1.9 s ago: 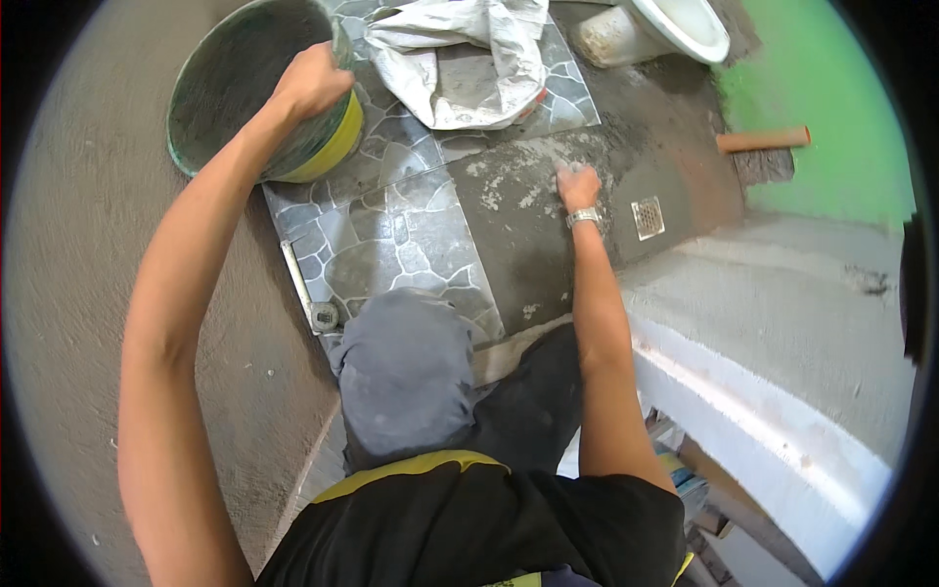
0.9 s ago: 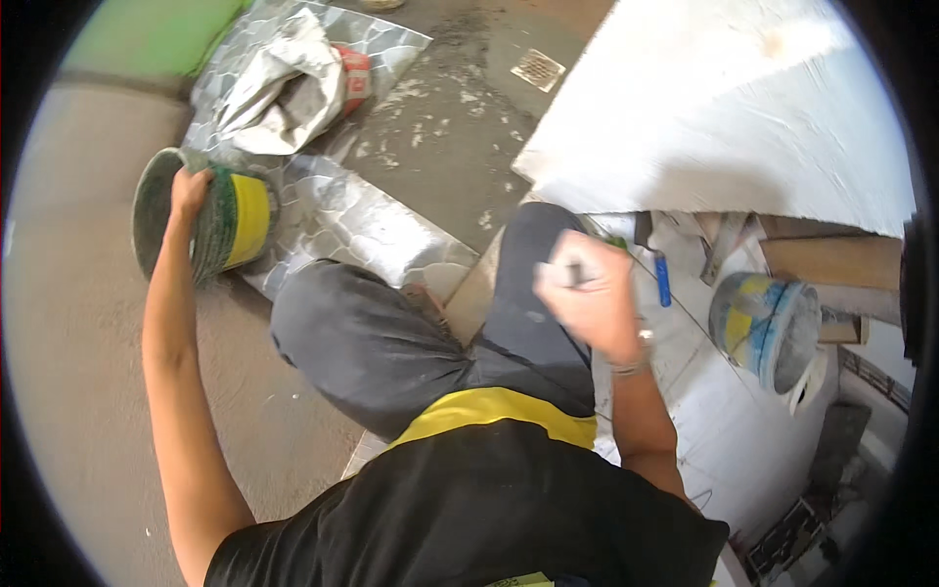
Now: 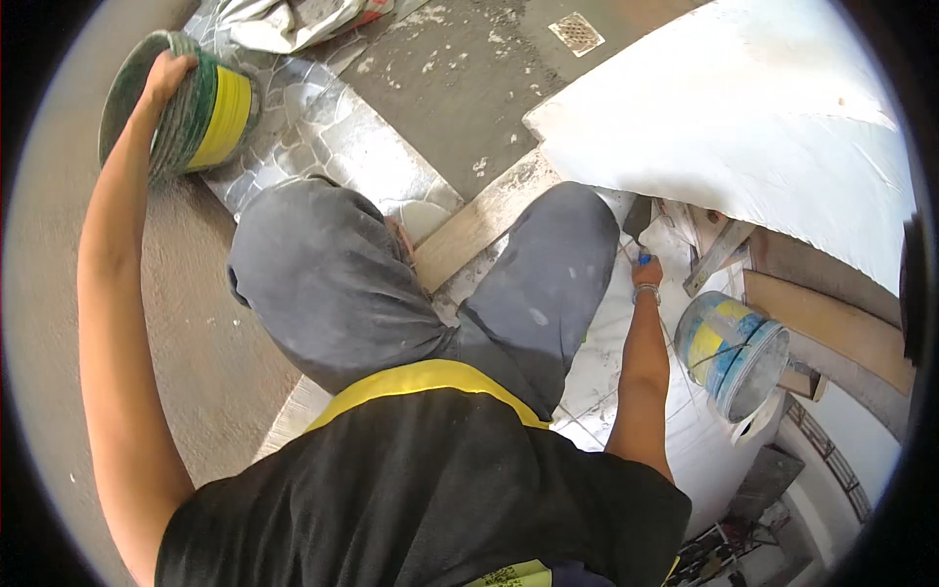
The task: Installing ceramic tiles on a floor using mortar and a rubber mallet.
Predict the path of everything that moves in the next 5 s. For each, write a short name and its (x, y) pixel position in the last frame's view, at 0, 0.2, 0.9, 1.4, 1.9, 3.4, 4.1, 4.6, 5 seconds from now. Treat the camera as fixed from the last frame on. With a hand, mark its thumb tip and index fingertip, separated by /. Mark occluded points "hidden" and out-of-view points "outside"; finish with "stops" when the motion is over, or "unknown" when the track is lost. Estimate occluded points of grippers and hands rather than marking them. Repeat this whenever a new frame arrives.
blue-handled trowel: (640, 241) (659, 269) (351, 145) (337, 102) (324, 108) (312, 117) (363, 68) (388, 41) (392, 33)
right hand: (631, 257)/(647, 256) (657, 279)/(661, 276) (391, 147)/(410, 129) (366, 110)/(385, 102) (348, 125)/(367, 118) (339, 131)/(362, 128) (372, 87)/(387, 88) (404, 61)/(417, 68) (414, 51)/(422, 58)

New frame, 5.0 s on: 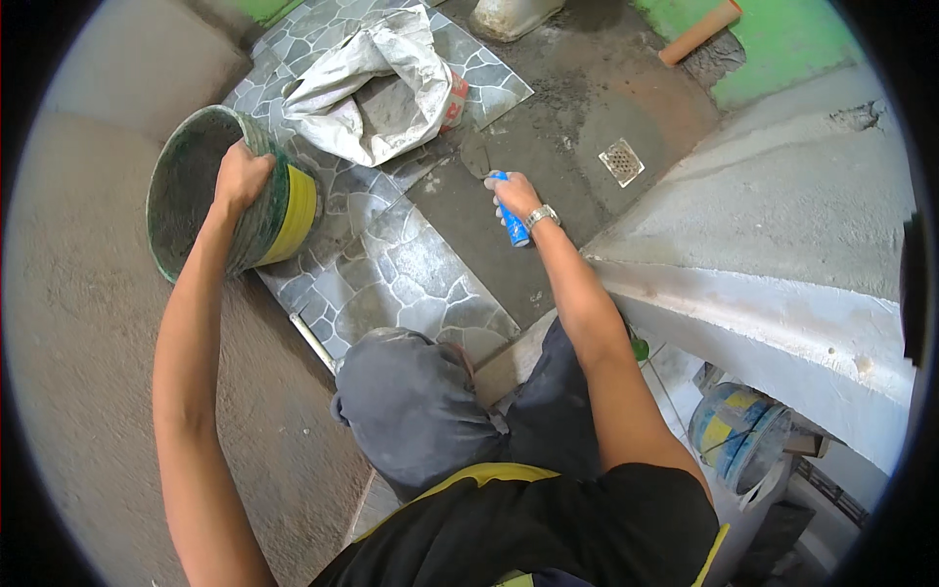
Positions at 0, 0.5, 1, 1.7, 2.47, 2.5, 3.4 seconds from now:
blue-handled trowel: (491, 176) (542, 121) (600, 399) hidden hidden hidden hidden
green plastic bottle: hidden hidden hidden hidden (689, 444) (690, 442) (669, 402)
left hand: (270, 151)/(268, 139) (263, 158)/(260, 148) (251, 129)/(249, 131) (380, 191)/(366, 191) (390, 161)/(367, 158) (386, 160)/(365, 158) (395, 202)/(409, 183)
right hand: (493, 177)/(498, 184) (533, 115)/(530, 124) (614, 416)/(622, 400) (641, 397)/(647, 397) (655, 466)/(657, 474) (658, 469)/(659, 476) (642, 440)/(651, 431)

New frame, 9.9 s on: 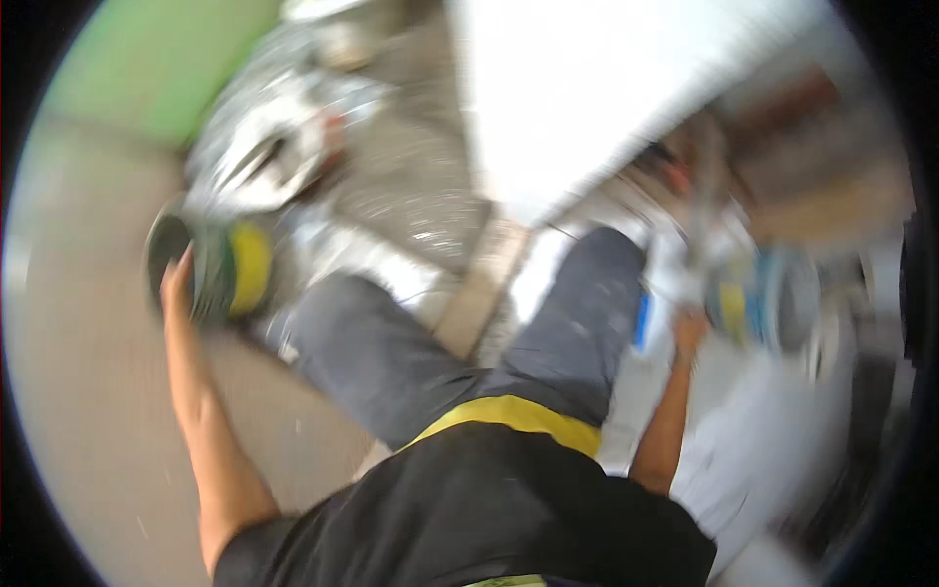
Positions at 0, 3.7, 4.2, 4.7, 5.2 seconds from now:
notched stone-pattern ceramic tile: hidden (278, 278) (310, 206) (324, 236) (371, 220)
left hand: (193, 244)/(195, 250) (253, 321)/(237, 327) (275, 211)/(247, 209) (270, 203)/(269, 187) (330, 275)/(344, 269)

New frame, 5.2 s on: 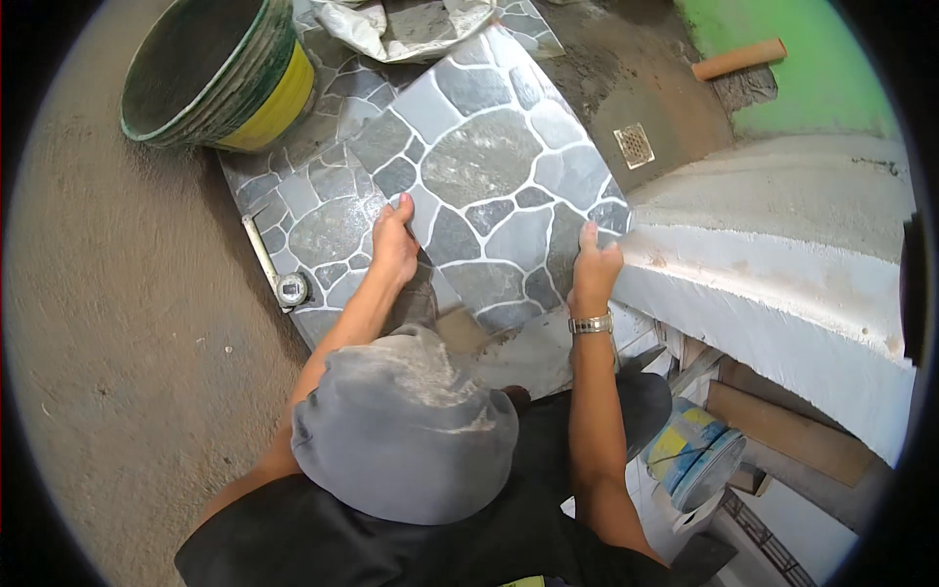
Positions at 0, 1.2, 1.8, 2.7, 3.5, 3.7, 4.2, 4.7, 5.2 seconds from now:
green rubber mallet: (598, 369) (598, 369) (598, 369) (598, 369) (598, 369) (598, 369) (598, 369) (565, 342) (544, 249)
notched stone-pattern ceramic tile: (491, 176) (511, 176) stops
left hand: (403, 191)/(417, 193) (439, 151)/(441, 158) (446, 151)/(448, 158) (446, 151)/(446, 157) (410, 171)/(402, 157) (440, 161)/(434, 134) (480, 210)/(505, 157) (487, 187)/(503, 137) unknown
right hand: (590, 223)/(587, 243) (559, 260)/(561, 259) (566, 257)/(569, 250) (566, 254)/(569, 244) (595, 252)/(590, 243) (602, 276)/(593, 267) (587, 390)/(596, 388) (571, 357)/(572, 353) (538, 302)/(542, 315)

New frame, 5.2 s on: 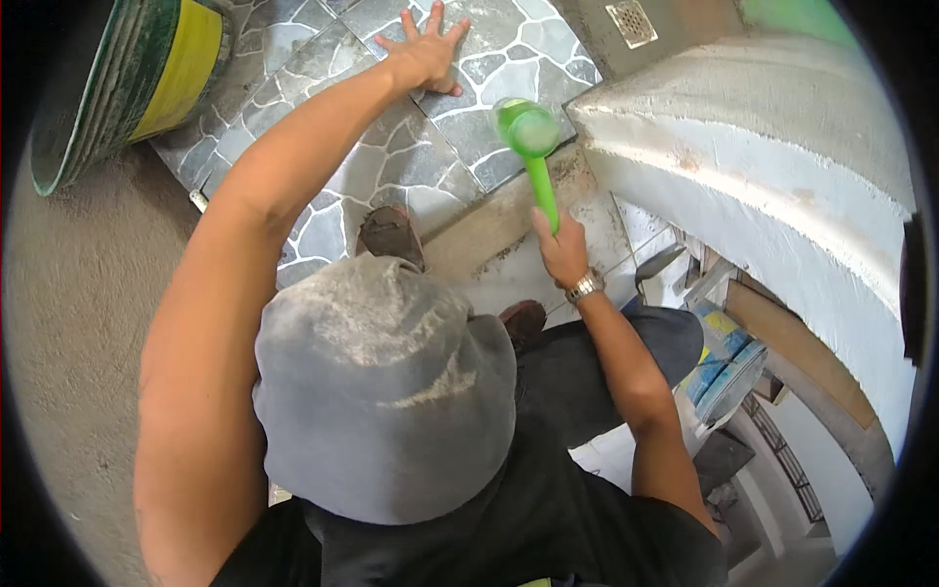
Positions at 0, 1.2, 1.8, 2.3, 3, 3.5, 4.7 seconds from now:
green rubber mallet: (533, 147) (552, 147) (573, 134) (551, 98) (532, 54) (513, 43) outside
right hand: (534, 208)/(541, 220) (543, 208)/(547, 222) (558, 203)/(555, 219) (546, 180)/(545, 195) (546, 138)/(537, 157) (535, 117)/(539, 138) (473, 48)/(486, 73)

